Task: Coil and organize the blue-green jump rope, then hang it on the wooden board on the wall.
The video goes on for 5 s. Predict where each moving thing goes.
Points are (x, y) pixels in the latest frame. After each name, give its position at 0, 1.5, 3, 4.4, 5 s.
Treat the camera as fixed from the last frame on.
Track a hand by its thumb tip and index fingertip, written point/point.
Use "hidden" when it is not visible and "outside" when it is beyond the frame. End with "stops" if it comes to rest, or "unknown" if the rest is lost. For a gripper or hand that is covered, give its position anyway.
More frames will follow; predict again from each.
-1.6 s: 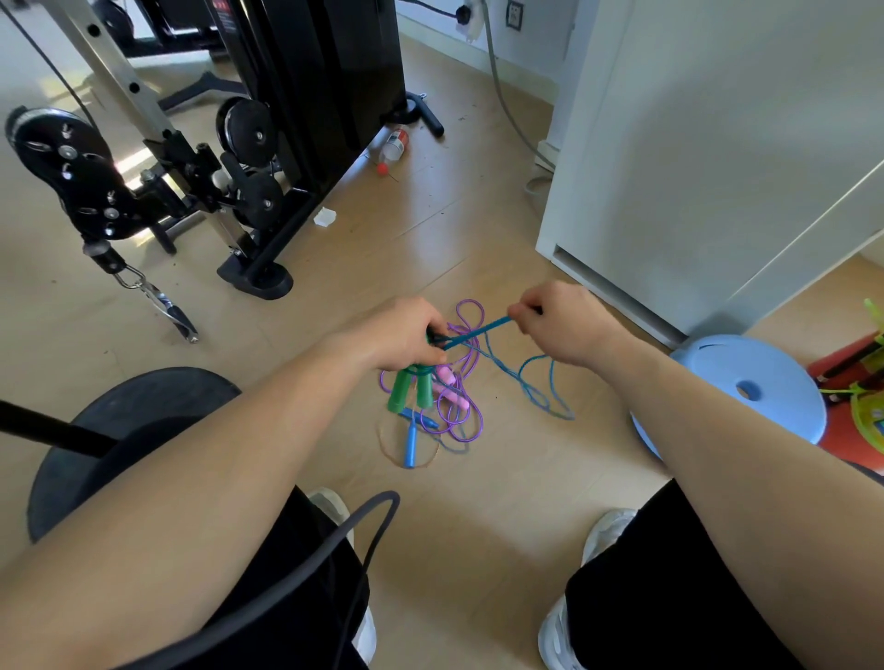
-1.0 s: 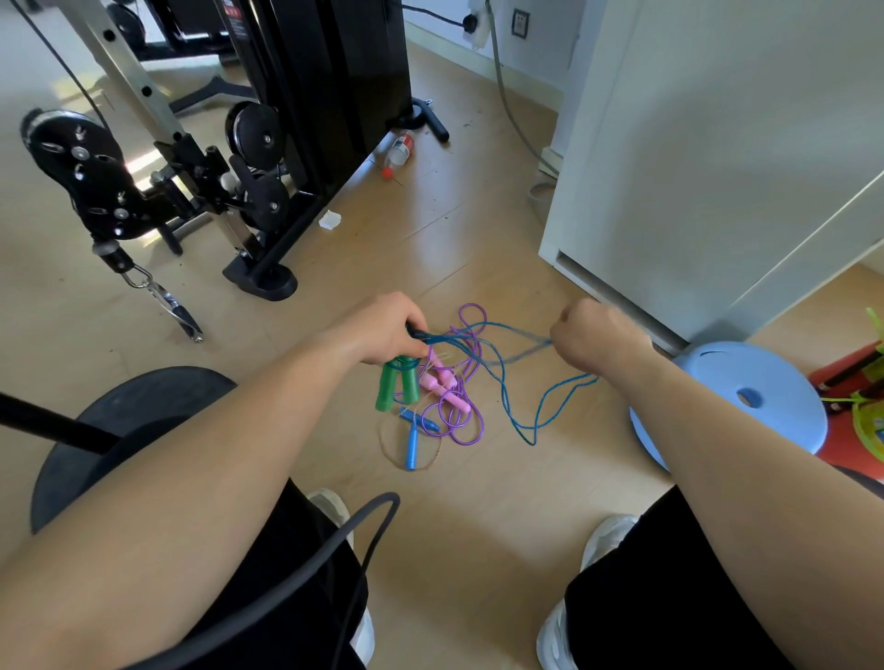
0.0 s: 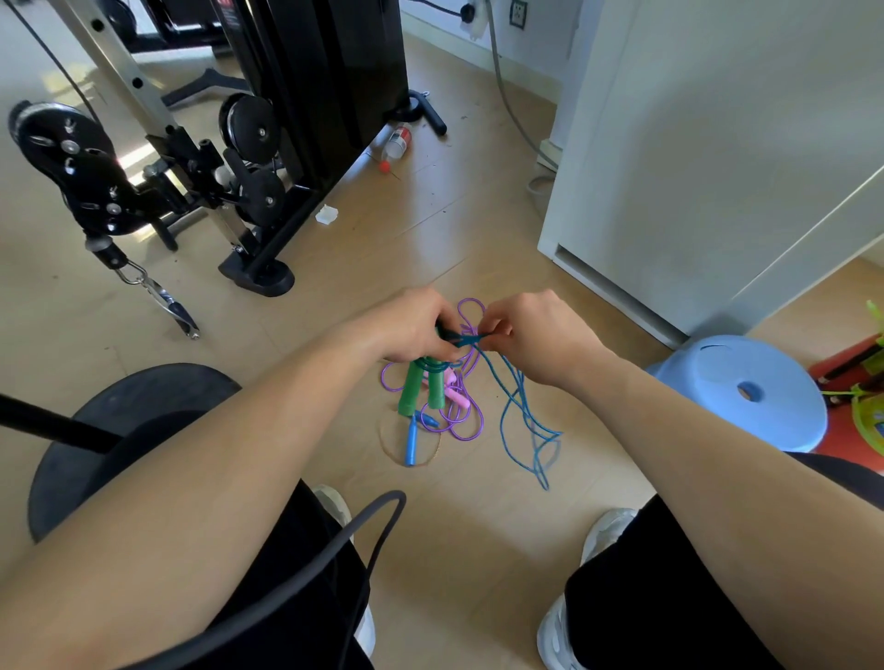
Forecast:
blue-green jump rope with green handles: (431, 362) (414, 367) (475, 313) (478, 322) (482, 342)
left hand: (460, 354)/(457, 348) (430, 365)/(430, 362) (465, 275)/(473, 268) (489, 289)/(474, 295) (477, 330)/(476, 325)
right hand: (485, 339)/(481, 337) (526, 291)/(563, 324) (463, 321)/(485, 338) (465, 341)/(496, 347) (466, 353)/(503, 363)

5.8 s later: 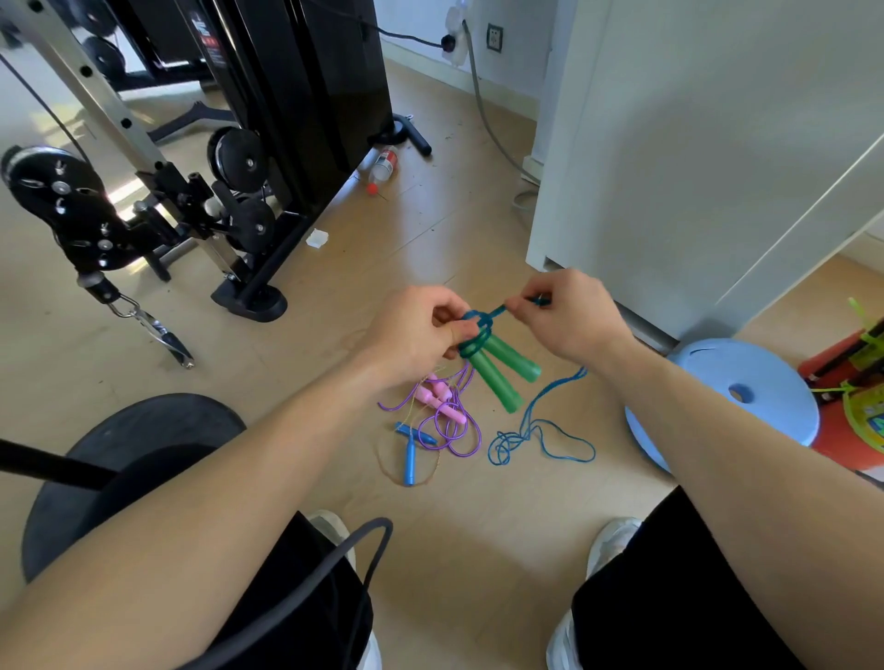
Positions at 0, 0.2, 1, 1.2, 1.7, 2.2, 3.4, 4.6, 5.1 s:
blue-green jump rope with green handles: (478, 341) (462, 353) (461, 310) (448, 288) (467, 323) (469, 294) (459, 282) (460, 283) (472, 329)
left hand: (469, 328)/(467, 325) (454, 338)/(452, 341) (442, 301)/(450, 297) (427, 279)/(432, 277) (457, 312)/(458, 307) (449, 286)/(455, 283) (434, 274)/(436, 274) (430, 273)/(432, 271) (454, 304)/(453, 300)
right hand: (507, 296)/(516, 308) (489, 307)/(499, 319) (503, 300)/(505, 323) (472, 326)/(470, 355) (486, 299)/(485, 310) (500, 315)/(499, 335) (478, 314)/(482, 356) (474, 335)/(478, 375) (490, 324)/(512, 324)

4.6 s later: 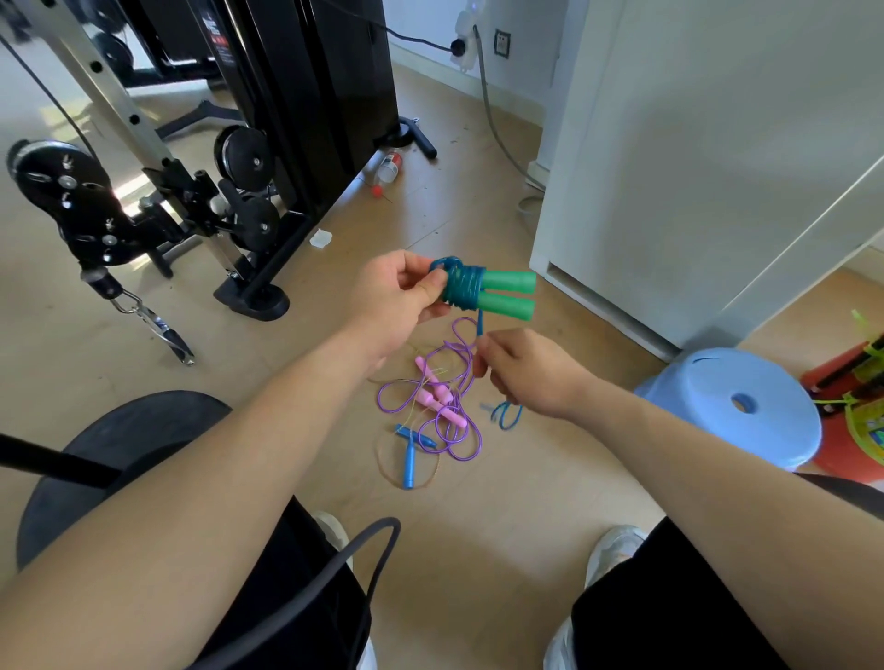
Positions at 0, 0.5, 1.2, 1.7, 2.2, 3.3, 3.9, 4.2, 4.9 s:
blue-green jump rope with green handles: (467, 286) (478, 332) (469, 278) (417, 259) (436, 322) (450, 284) (476, 341) (478, 327) (457, 298)
left hand: (437, 276)/(439, 274) (460, 308)/(460, 304) (432, 273)/(435, 273) (381, 253)/(377, 249) (414, 301)/(415, 300) (413, 275)/(410, 273) (451, 313)/(453, 310) (447, 304)/(449, 301) (422, 281)/(419, 280)
right hand: (480, 339)/(483, 379) (497, 328)/(519, 329) (473, 340)/(474, 370) (430, 431)/(449, 440) (461, 327)/(478, 334) (455, 374)/(478, 381) (507, 327)/(505, 331) (509, 310)/(531, 341) (483, 351)/(491, 367)

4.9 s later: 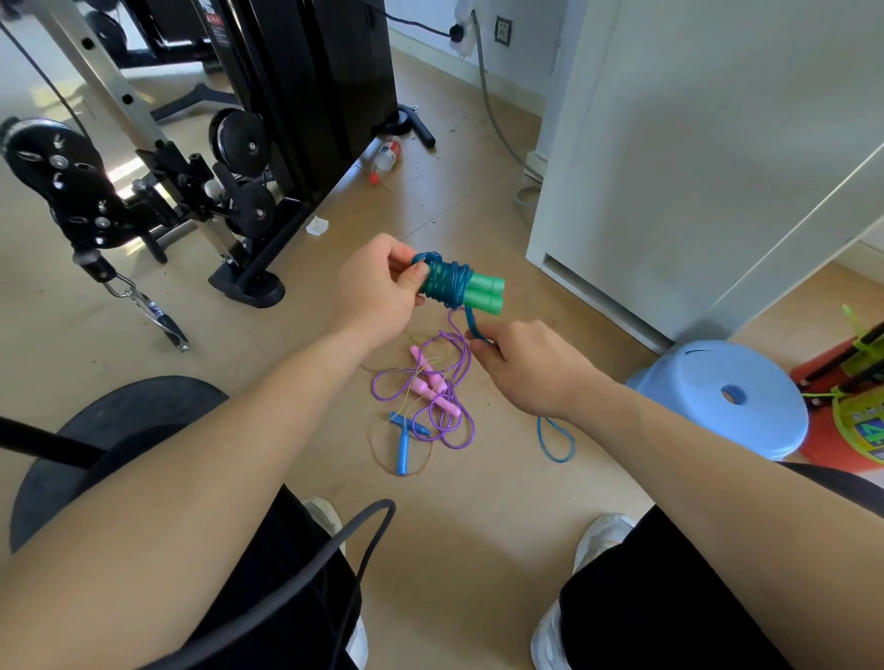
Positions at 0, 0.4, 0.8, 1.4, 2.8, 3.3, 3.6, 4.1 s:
blue-green jump rope with green handles: (450, 283) (475, 327) (474, 296) (466, 294) (458, 349) (454, 343) (440, 358) (452, 303)
left hand: (416, 266)/(413, 265) (451, 297)/(453, 294) (436, 277)/(437, 275) (429, 271)/(426, 268) (481, 313)/(479, 320) (471, 305)/(465, 320) (458, 344)/(464, 328) (444, 308)/(433, 281)
right hand: (475, 337)/(483, 353) (495, 325)/(529, 315) (518, 287)/(526, 317) (490, 306)/(529, 343) (483, 312)/(495, 336) (487, 333)/(471, 335) (488, 341)/(466, 340) (500, 352)/(474, 351)

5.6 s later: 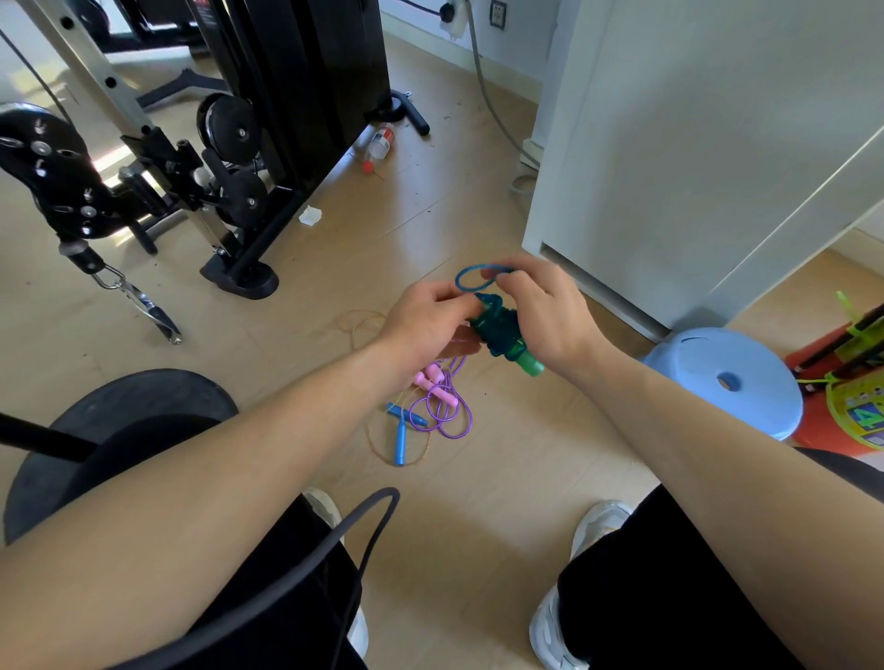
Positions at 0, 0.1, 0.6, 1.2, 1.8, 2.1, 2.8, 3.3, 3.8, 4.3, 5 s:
blue-green jump rope with green handles: (499, 329) (497, 329) (498, 333) (498, 335) (491, 327) (493, 322) (492, 324) (486, 324) (497, 330) (502, 341) (495, 347)
left hand: (477, 308)/(484, 310) (473, 309)/(480, 310) (471, 305)/(486, 305) (466, 293)/(485, 304) (470, 287)/(477, 296) (468, 294)/(479, 291) (474, 291)/(476, 292) (469, 294)/(474, 294) (477, 299)/(487, 290) (483, 307)/(488, 302) (487, 294)/(496, 309)
right hand: (509, 272)/(482, 275) (504, 258)/(480, 280) (505, 269)/(482, 281) (520, 287)/(484, 297) (486, 283)/(481, 277) (497, 290)/(480, 284) (490, 286)/(479, 284) (489, 287)/(486, 297) (499, 287)/(495, 292) (497, 294)/(499, 299) (507, 293)/(508, 305)

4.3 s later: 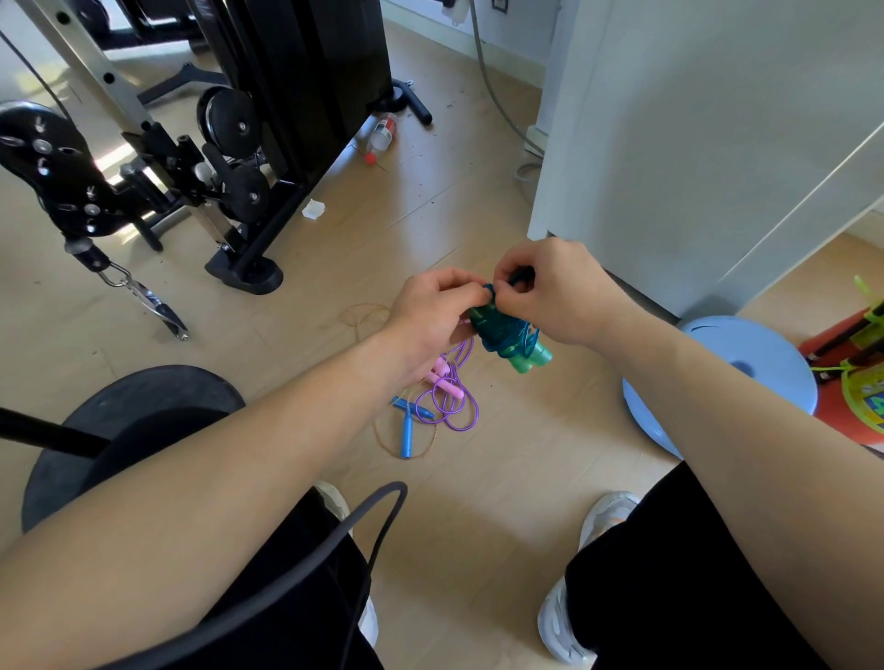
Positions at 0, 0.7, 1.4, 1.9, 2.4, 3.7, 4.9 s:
blue-green jump rope with green handles: (506, 333) (499, 339) (498, 341) (488, 352) (494, 347) (490, 321) (483, 313)
left hand: (486, 298)/(492, 293) (490, 285)/(500, 300) (481, 296)/(493, 301) (478, 308)/(484, 306) (475, 314)/(496, 311) (492, 296)/(500, 282) (487, 292)/(488, 277)
right hand: (500, 285)/(502, 290) (511, 284)/(512, 296) (498, 288)/(502, 293) (507, 308)/(495, 314) (512, 310)/(506, 316) (508, 294)/(512, 286) (505, 284)/(498, 292)

